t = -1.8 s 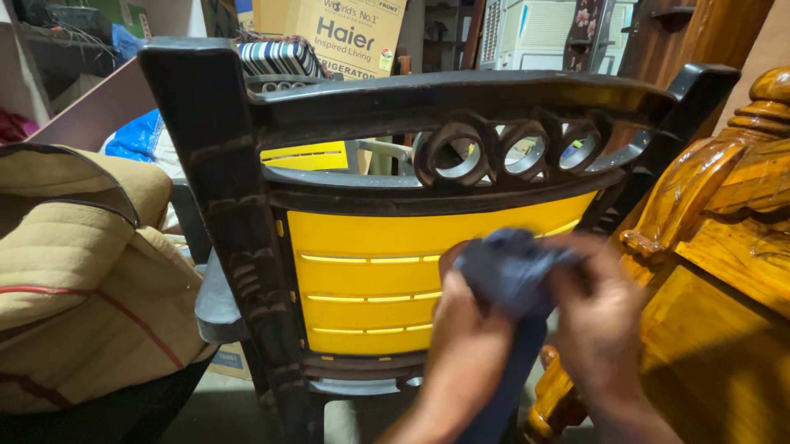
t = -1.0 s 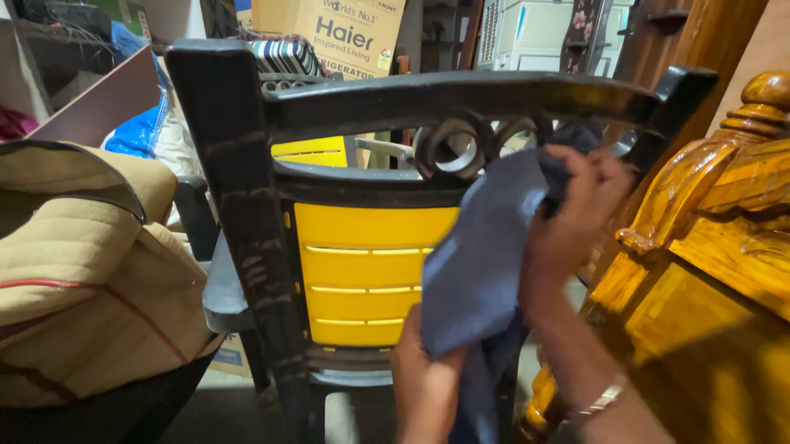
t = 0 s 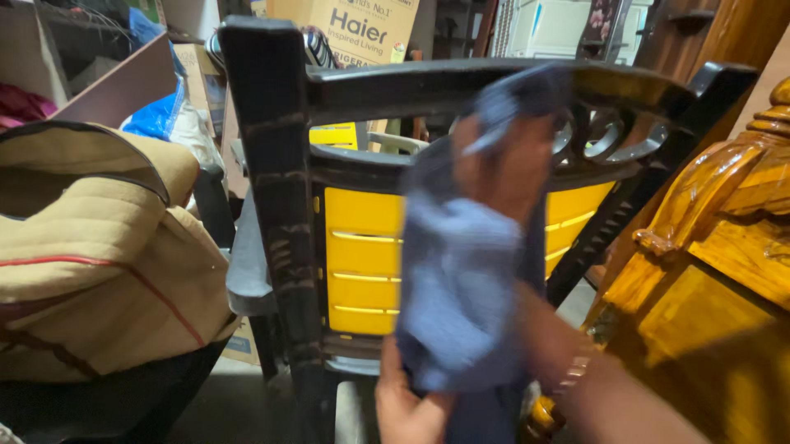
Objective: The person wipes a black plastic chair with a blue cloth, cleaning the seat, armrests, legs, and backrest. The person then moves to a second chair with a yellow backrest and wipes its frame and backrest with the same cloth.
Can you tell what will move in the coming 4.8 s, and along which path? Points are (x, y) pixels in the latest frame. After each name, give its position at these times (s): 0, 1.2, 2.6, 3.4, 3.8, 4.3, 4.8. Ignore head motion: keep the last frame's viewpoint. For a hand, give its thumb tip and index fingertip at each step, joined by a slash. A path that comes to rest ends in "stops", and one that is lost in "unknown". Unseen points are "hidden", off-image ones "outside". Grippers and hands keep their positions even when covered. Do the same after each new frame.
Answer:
blue cloth: (463, 271) (468, 313) (351, 374) (342, 432) (314, 399) (316, 422) (312, 382)
left hand: (457, 368)/(425, 322) (361, 360)/(377, 352) (261, 356)/(273, 348) (214, 359)/(282, 321) (223, 352)/(295, 326) (237, 350)/(291, 330) (323, 398)/(302, 384)
right hand: (436, 187)/(443, 176) (467, 202)/(474, 176) (362, 309)/(360, 307) (330, 380)/(329, 374) (290, 294)/(304, 257) (357, 339)/(353, 326) (333, 312)/(323, 285)

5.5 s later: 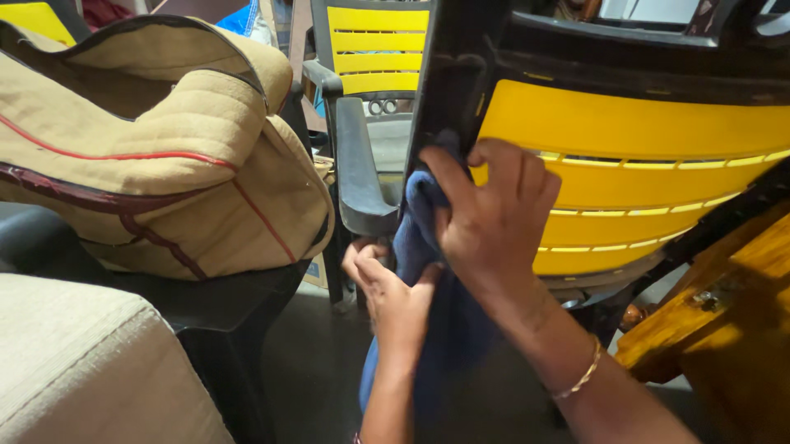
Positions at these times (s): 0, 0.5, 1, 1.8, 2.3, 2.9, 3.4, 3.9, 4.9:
blue cloth: (434, 290) (432, 289) (444, 289) (448, 292) (429, 285) (435, 314) (421, 307) (440, 316) (433, 307)
left hand: (434, 260)/(379, 240) (446, 286)/(390, 230) (448, 287)/(393, 233) (444, 297)/(427, 289) (438, 302)/(433, 291) (430, 302)/(422, 285) (418, 291)/(432, 259) (419, 293)/(410, 253) (416, 289)/(441, 267)
right hand: (442, 200)/(429, 154) (458, 217)/(437, 162) (463, 211)/(430, 175) (457, 197)/(444, 161) (443, 204)/(441, 158) (469, 255)/(445, 218) (437, 226)/(442, 178) (464, 246)/(451, 218) (448, 234)/(469, 174)

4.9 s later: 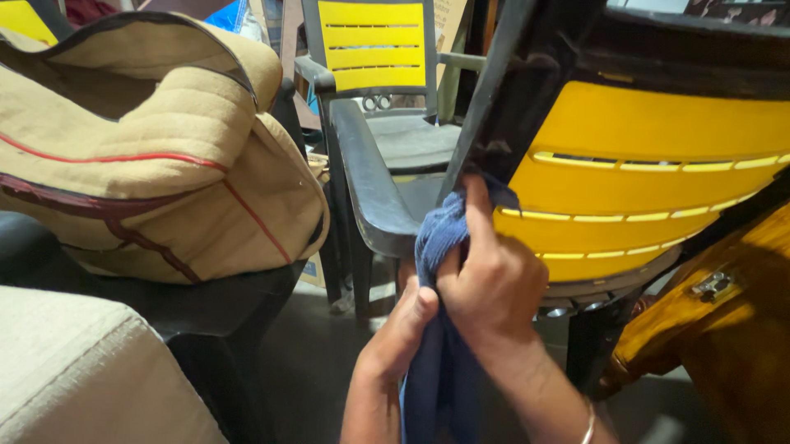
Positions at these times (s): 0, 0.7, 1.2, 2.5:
left hand: (423, 297)/(446, 272) (375, 285)/(441, 277) (381, 286)/(410, 306) (388, 292)/(433, 305)
right hand: (455, 240)/(475, 179) (461, 243)/(462, 184) (455, 251)/(460, 219) (450, 244)/(465, 208)

